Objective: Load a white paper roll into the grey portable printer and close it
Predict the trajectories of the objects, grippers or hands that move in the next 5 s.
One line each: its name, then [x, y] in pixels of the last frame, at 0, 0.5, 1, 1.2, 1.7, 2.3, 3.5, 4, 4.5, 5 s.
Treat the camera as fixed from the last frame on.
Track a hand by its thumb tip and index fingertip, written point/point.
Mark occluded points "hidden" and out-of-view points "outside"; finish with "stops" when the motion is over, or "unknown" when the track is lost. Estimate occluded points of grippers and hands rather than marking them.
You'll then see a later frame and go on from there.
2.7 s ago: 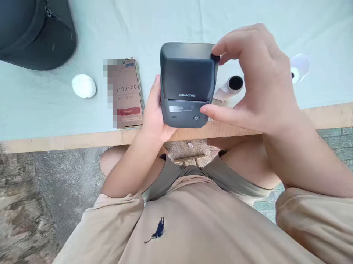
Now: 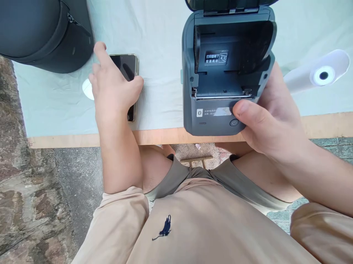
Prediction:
grey portable printer: [225, 73] [209, 83] [197, 84] [200, 84] [201, 84] [203, 98] [199, 90] [205, 89] [204, 95] [198, 108]
long white paper roll with small core: [314, 75] [314, 75] [314, 75] [314, 75] hidden [225, 63] [201, 95] [207, 98] [201, 128] [196, 145]
left hand: [136, 85]/[105, 46] [158, 77]/[192, 81] [171, 64]/[205, 65] [175, 68]/[205, 69] [177, 61]/[210, 66] [178, 75]/[200, 75] [199, 104]/[192, 74] [203, 113]/[192, 67] unknown
right hand: [236, 105]/[238, 54] [222, 105]/[216, 68] [335, 76]/outside [293, 98]/[320, 39] [342, 56]/outside [231, 82]/[232, 53] [229, 94]/[227, 74] [252, 24]/[230, 13] [216, 105]/[213, 80] [209, 123]/[219, 60]

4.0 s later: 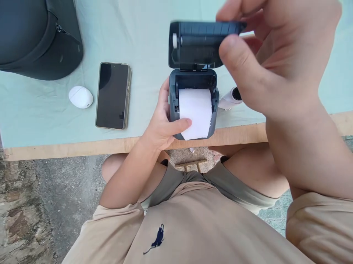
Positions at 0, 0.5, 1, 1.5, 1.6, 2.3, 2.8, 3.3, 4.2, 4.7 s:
grey portable printer: [193, 99] [192, 105] [187, 117] [191, 105] [194, 105] [196, 101] [188, 99] [198, 102] [197, 101] [193, 102]
long white paper roll with small core: [195, 107] [191, 138] [187, 158] [191, 139] [196, 136] [200, 129] [192, 126] [200, 107] [201, 109] [227, 94]
right hand: [227, 48]/[210, 37] [203, 114]/[199, 92] [198, 131]/[203, 75] [245, 110]/[261, 59] [223, 118]/[227, 81] [247, 84]/[272, 23] [207, 115]/[205, 73] [249, 33]/[254, 9] [210, 101]/[213, 103] [232, 103]/[219, 71]

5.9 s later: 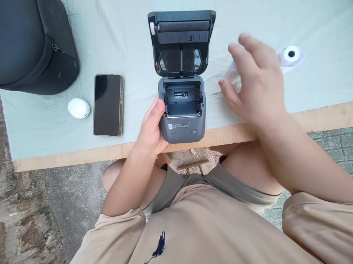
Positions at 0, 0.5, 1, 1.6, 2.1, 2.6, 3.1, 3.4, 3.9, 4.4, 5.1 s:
short white paper roll with wide black core: [232, 73] [241, 69] [228, 79] [178, 102] [179, 111] [184, 114] [182, 135] [184, 134] [181, 133] [181, 109] [188, 110]
left hand: [154, 95]/[179, 90] [159, 97]/[181, 93] [159, 97]/[181, 94] [161, 98]/[176, 94] [178, 114]/[172, 96] [185, 124]/[174, 93] [167, 109]/[172, 95] [167, 106]/[175, 92] [154, 99]/[169, 93] [163, 103]/[173, 97] [172, 105]/[179, 93]
right hand: [222, 86]/[226, 49] [235, 79]/[252, 25] [219, 98]/[214, 41] [184, 103]/[184, 106] [191, 119]/[186, 96] [201, 84]/[191, 65] [188, 117]/[186, 81] [190, 117]/[186, 82] [193, 128]/[183, 77] [209, 61]/[216, 60] [195, 111]/[187, 101]

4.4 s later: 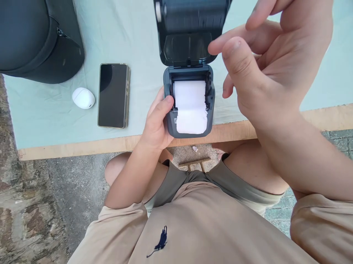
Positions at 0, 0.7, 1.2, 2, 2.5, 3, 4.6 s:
long white paper roll with small core: [322, 46] [322, 46] [322, 46] [308, 44] [302, 43] [221, 72] [195, 109]
short white paper roll with wide black core: [190, 100] [197, 102] [252, 60] [230, 77] stops
left hand: [172, 93]/[182, 87] [181, 94]/[189, 83] [170, 90]/[186, 90] [170, 90]/[185, 84] [172, 87]/[187, 83] [173, 89]/[185, 78] [193, 121]/[180, 80]
right hand: [230, 41]/[237, 41] [204, 103]/[196, 92] [234, 67]/[246, 59] unknown

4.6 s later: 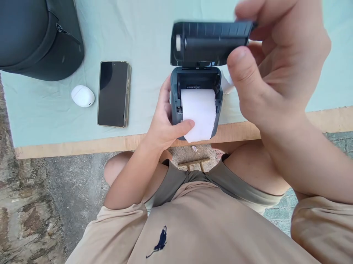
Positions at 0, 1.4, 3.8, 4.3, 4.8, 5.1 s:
long white paper roll with small core: [198, 109] [199, 128] hidden [271, 60] stops
short white paper roll with wide black core: [227, 82] [227, 82] [227, 82] [227, 82] [241, 75] [259, 65]
left hand: [196, 121]/[182, 79] [166, 88]/[187, 83] [178, 94]/[188, 81] stops

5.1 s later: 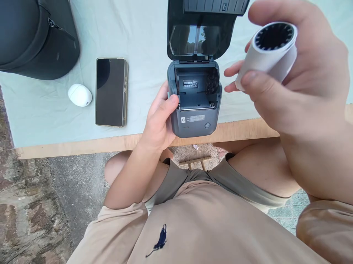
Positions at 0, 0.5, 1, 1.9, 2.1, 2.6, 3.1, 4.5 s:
grey portable printer: [194, 94] [192, 98] [190, 95] [195, 96] [192, 98] [196, 103] [193, 98] [195, 96]
short white paper roll with wide black core: hidden [199, 88] [187, 100] [197, 108] [195, 124] [194, 134] [196, 124] [197, 101]
left hand: [177, 92]/[186, 78] [180, 95]/[188, 81] [178, 97]/[184, 83] [193, 116]/[184, 79] [192, 115]/[176, 75] [184, 104]/[189, 83] [160, 84]/[187, 79] [178, 91]/[187, 76]
right hand: [240, 80]/[244, 17] [200, 86]/[200, 81] [193, 121]/[193, 115] [234, 65]/[224, 24] [211, 109]/[205, 89] [203, 114]/[197, 75] [214, 91]/[207, 53] [231, 72]/[228, 78]

